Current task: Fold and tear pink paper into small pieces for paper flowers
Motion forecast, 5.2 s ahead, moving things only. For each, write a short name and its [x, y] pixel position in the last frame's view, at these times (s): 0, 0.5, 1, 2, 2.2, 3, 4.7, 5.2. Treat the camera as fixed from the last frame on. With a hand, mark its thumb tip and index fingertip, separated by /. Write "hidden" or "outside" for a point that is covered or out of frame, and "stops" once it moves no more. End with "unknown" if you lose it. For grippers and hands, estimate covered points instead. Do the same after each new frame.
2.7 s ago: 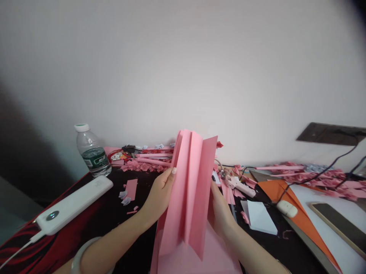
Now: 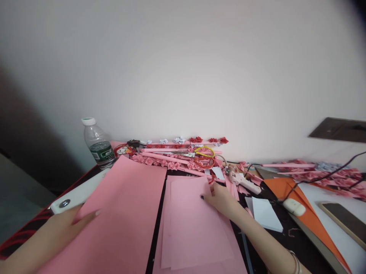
stack of large pink paper: hidden [118, 217] [123, 202] stops
small light pink paper sheets: [196, 223] [193, 223] [191, 219] [199, 173] [201, 170] [199, 177] [195, 197] [198, 179]
right hand: [206, 196]/[211, 196] [207, 194]/[208, 195] [204, 188]/[204, 179] [216, 177]/[220, 187] [220, 174]/[218, 179] [217, 176]/[219, 185] [210, 187]/[204, 178] [217, 182]/[210, 173]

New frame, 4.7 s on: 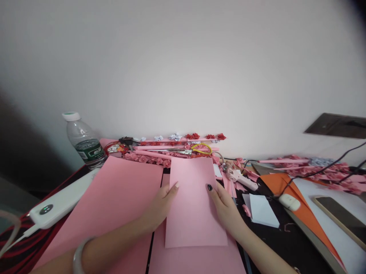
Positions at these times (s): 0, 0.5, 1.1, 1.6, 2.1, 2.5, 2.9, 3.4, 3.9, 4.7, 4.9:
small light pink paper sheets: [193, 201] [198, 183] [197, 184] [195, 184] [195, 184] [198, 194] [198, 226] [197, 229] [198, 227] [196, 231] [197, 232]
left hand: [180, 184]/[183, 194] [176, 161]/[179, 151] [178, 164]/[181, 155] [179, 170]/[171, 152] unknown
right hand: [209, 187]/[202, 177] [217, 182]/[208, 173] [224, 165]/[218, 157] [224, 164]/[222, 154] [213, 179]/[207, 169] [214, 178]/[205, 177] [212, 198]/[212, 207] [216, 211]/[194, 193] [201, 218]/[187, 206] [199, 224]/[184, 213] [198, 225]/[183, 215]

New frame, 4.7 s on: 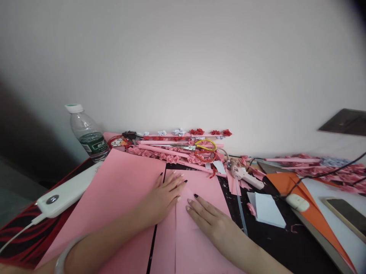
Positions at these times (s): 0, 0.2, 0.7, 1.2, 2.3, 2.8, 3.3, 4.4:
small light pink paper sheets: [200, 228] [200, 229] [200, 229] [200, 230] [200, 230] [200, 231] [200, 232] [201, 236]
right hand: [203, 221]/[187, 209] [202, 222]/[187, 211] [202, 223]/[186, 213] [201, 223]/[186, 214] [207, 235]/[188, 211] [196, 236]/[190, 201] [189, 227]/[187, 191] [224, 259]/[217, 221]

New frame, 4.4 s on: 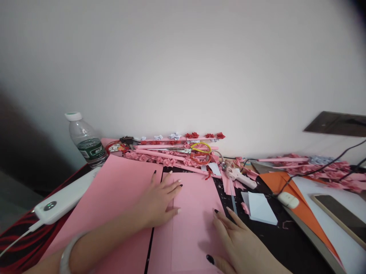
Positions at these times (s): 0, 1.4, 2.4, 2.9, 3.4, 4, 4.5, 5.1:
small light pink paper sheets: [196, 234] [223, 198] [198, 202] [194, 195] [195, 194] [196, 195] [193, 184] [194, 185]
left hand: [180, 209]/[184, 186] [183, 201]/[189, 190] [194, 196]/[196, 184] [189, 189]/[194, 184] [183, 182]/[187, 190] [188, 189]/[191, 180] [186, 192]/[186, 175] [185, 191]/[185, 180]
right hand: [216, 254]/[210, 220] [226, 177]/[234, 187] [209, 182]/[211, 192] [209, 188]/[218, 197] [212, 185]/[220, 196] [215, 184]/[216, 183] [211, 191]/[207, 178] [215, 190]/[212, 184]

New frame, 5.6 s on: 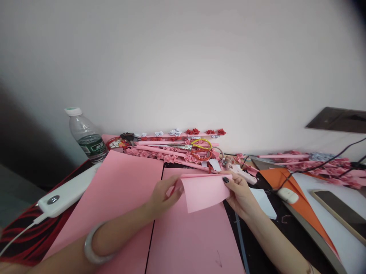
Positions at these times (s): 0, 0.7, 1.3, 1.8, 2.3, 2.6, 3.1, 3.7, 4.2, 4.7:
small light pink paper sheets: [204, 189] [194, 195] [191, 200] [191, 195] [192, 198] [191, 199] [192, 201] [190, 207] [189, 209] [188, 210]
left hand: [181, 186]/[187, 178] [185, 183]/[192, 176] [187, 186]/[188, 181] [184, 182]/[184, 177] [185, 186]/[186, 180] [185, 184]/[186, 180] [185, 188]/[186, 183] [186, 192]/[189, 192] stops
right hand: [223, 178]/[219, 173] [211, 184]/[211, 183] [208, 191]/[207, 188] [217, 178]/[219, 190] [210, 185]/[210, 187] [209, 188]/[207, 188] [210, 190]/[207, 189] [207, 193]/[203, 194] [204, 195]/[201, 197] [204, 196]/[199, 201]

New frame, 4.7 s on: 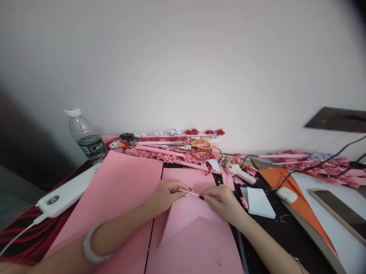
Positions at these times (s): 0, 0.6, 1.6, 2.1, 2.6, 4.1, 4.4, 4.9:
small light pink paper sheets: [188, 209] [187, 210] [193, 198] [187, 201] [186, 186] [190, 188] [190, 191] [189, 194]
left hand: [187, 194]/[190, 192] [190, 195]/[195, 196] [178, 177]/[183, 179] [184, 186]/[190, 190] [178, 175]/[181, 177] [180, 176]/[179, 161] [185, 188]/[187, 170] [184, 186]/[185, 178]
right hand: [203, 195]/[198, 200] [204, 196]/[200, 199] [213, 186]/[206, 189] [208, 190]/[200, 192] [223, 177]/[217, 175] [216, 179]/[215, 173] [212, 185]/[211, 174] [211, 186]/[209, 182]

